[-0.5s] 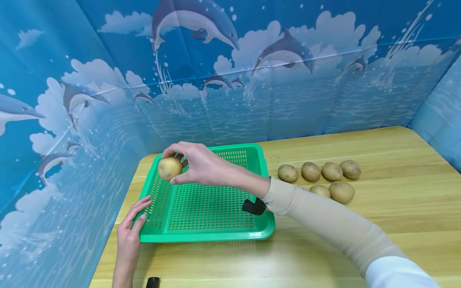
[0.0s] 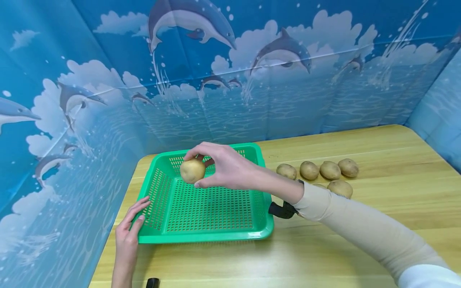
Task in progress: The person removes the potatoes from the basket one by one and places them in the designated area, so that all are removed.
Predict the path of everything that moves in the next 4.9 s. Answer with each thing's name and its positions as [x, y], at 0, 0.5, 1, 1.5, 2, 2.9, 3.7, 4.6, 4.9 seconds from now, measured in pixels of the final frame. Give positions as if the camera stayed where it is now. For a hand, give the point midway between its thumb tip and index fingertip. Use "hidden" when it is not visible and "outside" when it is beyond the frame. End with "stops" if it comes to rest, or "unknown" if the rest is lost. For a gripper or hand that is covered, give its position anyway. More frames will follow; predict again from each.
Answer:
yellow potato: [192, 170] [217, 172] [242, 176] [266, 177] [285, 176] [320, 177] [353, 179] [372, 184] [371, 184]
right hand: [198, 175] [222, 176] [247, 179] [272, 179] [292, 178] [326, 178] [358, 179] [376, 184] [373, 184]

